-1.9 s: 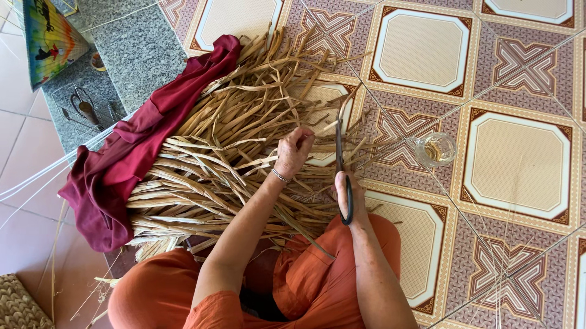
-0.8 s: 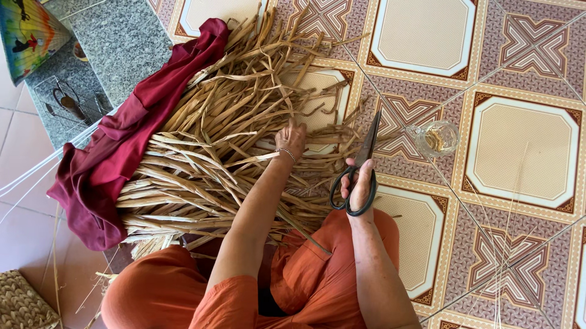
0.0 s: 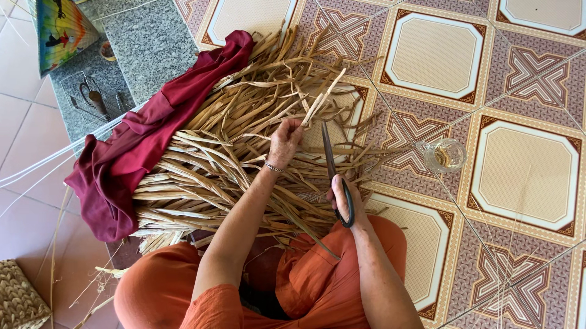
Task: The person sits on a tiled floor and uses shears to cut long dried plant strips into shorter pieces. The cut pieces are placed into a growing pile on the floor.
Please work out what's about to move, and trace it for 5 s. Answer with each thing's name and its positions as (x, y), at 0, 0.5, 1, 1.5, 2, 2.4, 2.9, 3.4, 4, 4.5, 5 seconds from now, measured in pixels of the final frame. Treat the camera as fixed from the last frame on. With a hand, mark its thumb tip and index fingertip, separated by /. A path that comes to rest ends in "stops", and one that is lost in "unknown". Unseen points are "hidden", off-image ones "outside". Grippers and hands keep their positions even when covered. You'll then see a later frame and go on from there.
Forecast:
black-handled shears: (333, 174) (331, 172) (341, 169) (346, 172) (340, 170) (320, 170) (313, 162) (328, 153) (320, 159) (334, 153) (325, 158)
small bunch of dried plant strips: (311, 110) (306, 127) (312, 132) (287, 144) hidden hidden hidden hidden hidden hidden hidden
small bunch of dried plant strips: hidden hidden hidden hidden (269, 111) (286, 115) (278, 115) (284, 128) (293, 144) hidden hidden
left hand: (301, 128)/(301, 126) (299, 125)/(295, 124) (306, 137)/(303, 134) (314, 149)/(316, 150) (285, 121)/(281, 117) (284, 124)/(284, 120) (276, 125)/(277, 121) (278, 130)/(283, 125) (294, 151)/(295, 141) (284, 147)/(271, 119) (277, 133)/(269, 126)
right hand: (337, 177)/(331, 192) (335, 176)/(324, 175) (343, 171)/(332, 175) (353, 167)/(334, 178) (341, 172)/(335, 189) (318, 179)/(317, 174) (321, 170)/(309, 154) (326, 168)/(321, 153) (319, 167)/(311, 166) (339, 155)/(323, 155) (329, 165)/(318, 156)

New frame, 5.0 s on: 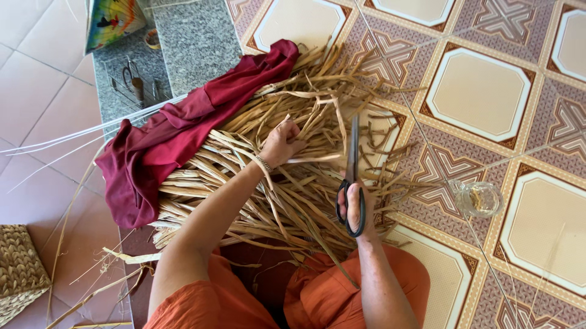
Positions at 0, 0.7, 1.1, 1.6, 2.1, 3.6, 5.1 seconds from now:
black-handled shears: (352, 176) (329, 185) (324, 184) (349, 179) (357, 178) (373, 178) (315, 217)
left hand: (304, 144)/(297, 136) (291, 140)/(292, 138) (296, 153)/(298, 149) (295, 150)/(301, 146) (295, 157)/(294, 140) (302, 195)/(316, 169) (279, 176)/(289, 173)
right hand: (357, 185)/(343, 173) (334, 200)/(325, 175) (329, 193)/(317, 180) (346, 194)/(347, 169) (354, 191)/(347, 175) (387, 186)/(358, 175) (300, 214)/(312, 225)

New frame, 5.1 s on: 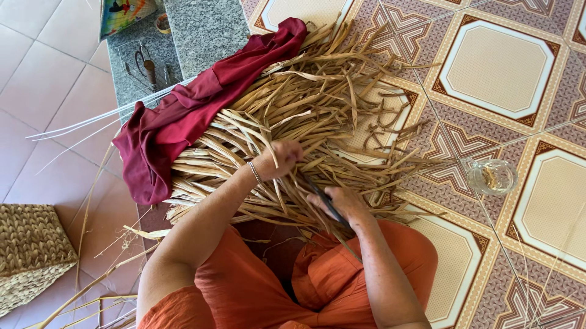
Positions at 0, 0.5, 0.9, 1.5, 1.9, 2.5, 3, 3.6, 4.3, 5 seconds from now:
black-handled shears: (326, 200) (349, 171) (335, 172) (351, 164) (353, 172) (370, 160) (376, 157) (356, 168) (364, 163) (352, 178)
bunch of curled dried plant strips: hidden hidden hidden hidden hidden hidden (301, 130) (291, 108) (277, 113) (282, 109)
left hand: (290, 159)/(300, 157) (288, 131)/(287, 130) (303, 146)/(302, 144) (295, 164)/(299, 150) (302, 143)/(303, 134) (312, 193)/(311, 179) (312, 145)/(313, 129) (297, 124)/(296, 113) (290, 122)/(292, 117) (286, 120)/(290, 110)
right hand: (311, 197)/(323, 209) (345, 177)/(346, 184) (335, 175)/(330, 175) (346, 169)/(345, 173) (345, 176)/(350, 173) (368, 158)/(365, 176) (377, 154)/(367, 166) (365, 179)/(349, 161) (381, 167)/(351, 156) (367, 192)/(343, 163)

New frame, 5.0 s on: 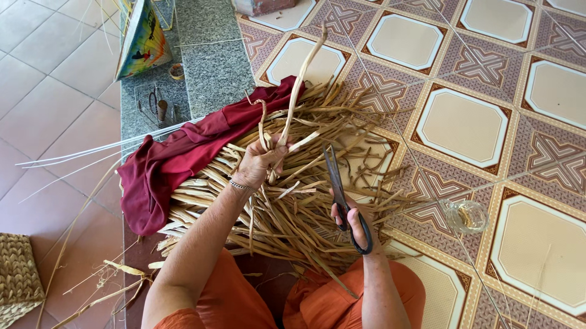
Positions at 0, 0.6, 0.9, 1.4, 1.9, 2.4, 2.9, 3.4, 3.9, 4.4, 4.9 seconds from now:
black-handled shears: (341, 200) (367, 191) (379, 191) (397, 192) (370, 201) (352, 194) (363, 192) (365, 192) (384, 191) (415, 198) (346, 209)
bunch of curled dried plant strips: (282, 139) (302, 154) (309, 161) (315, 168) (323, 166) (331, 170) (321, 165) (323, 149) (336, 165) hidden hidden
left hand: (285, 148)/(288, 140) (298, 164)/(302, 156) (300, 170)/(307, 161) (299, 172)/(308, 165) (313, 168)/(315, 155) (326, 181)/(322, 178) (306, 156)/(314, 145) (315, 164)/(319, 150) (320, 175)/(324, 160) (320, 188)/(312, 165) (312, 216)/(306, 215)
right hand: (355, 210)/(332, 189) (376, 202)/(356, 186) (391, 210)/(371, 179) (404, 211)/(382, 186) (372, 219)/(361, 189) (351, 204)/(349, 191) (365, 202)/(352, 190) (375, 209)/(357, 183) (384, 202)/(376, 185) (424, 209)/(401, 191) (341, 202)/(340, 223)

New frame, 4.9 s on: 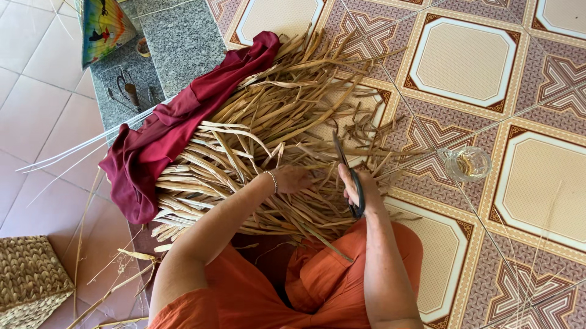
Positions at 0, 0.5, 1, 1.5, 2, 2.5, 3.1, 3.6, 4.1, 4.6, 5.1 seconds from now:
black-handled shears: (347, 172) (381, 149) (354, 163) (351, 164) (352, 159) (329, 167) (329, 167) (371, 150) (395, 150) (385, 152) (371, 149)
long dried plant strip: hidden (326, 118) (326, 118) (332, 123) (316, 87) (320, 102) (301, 91) (336, 117) (344, 144) (326, 186) hidden
left hand: (312, 182)/(307, 180) (295, 162)/(302, 149) (300, 155)/(303, 150) (306, 141)/(302, 137) (296, 135)/(298, 122) (290, 139)/(286, 132) (292, 145)/(286, 136) (294, 158)/(287, 151) (294, 166)/(290, 159) (298, 180)/(308, 172) (289, 148)/(280, 132)
right hand: (340, 167)/(343, 186) (384, 152)/(367, 148) (347, 158)/(351, 181) (346, 160)/(349, 185) (355, 160)/(345, 161) (334, 171)/(323, 171) (335, 164)/(323, 169) (386, 157)/(361, 143) (406, 156)/(384, 145) (396, 152)/(372, 149) (380, 148)/(357, 152)

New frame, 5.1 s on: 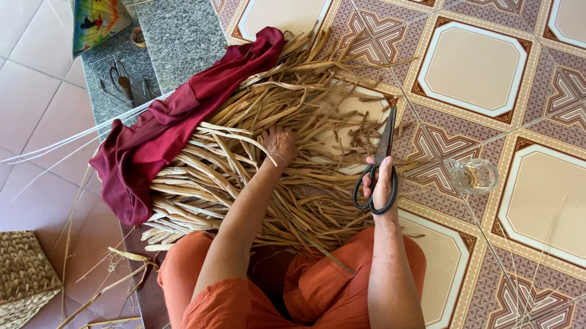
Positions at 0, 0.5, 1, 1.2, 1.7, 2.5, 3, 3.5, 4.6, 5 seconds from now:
black-handled shears: (382, 159) (360, 165) (362, 163) (357, 166) (372, 164) (323, 183) (328, 178) (308, 187) (337, 178) (334, 175)
bunch of three dried plant strips: (293, 126) (309, 110) (290, 116) (293, 128) (295, 137) (285, 121) (298, 123) (297, 121) (300, 115) hidden
left hand: (294, 150)/(286, 132) (295, 135)/(289, 134) (277, 132)/(280, 127) (278, 142)/(282, 135) (277, 145)/(284, 138) (266, 127)/(277, 126) (281, 131)/(281, 125) (279, 127)/(277, 125) (280, 136)/(285, 129) (299, 152)/(301, 150)
right hand: (392, 159)/(367, 160) (365, 173)/(352, 165) (370, 172)/(354, 157) (367, 172)/(352, 159) (381, 174)/(360, 158) (327, 192)/(317, 181) (332, 188)/(323, 172) (298, 206)/(313, 177) (347, 185)/(332, 178) (339, 185)/(329, 173)

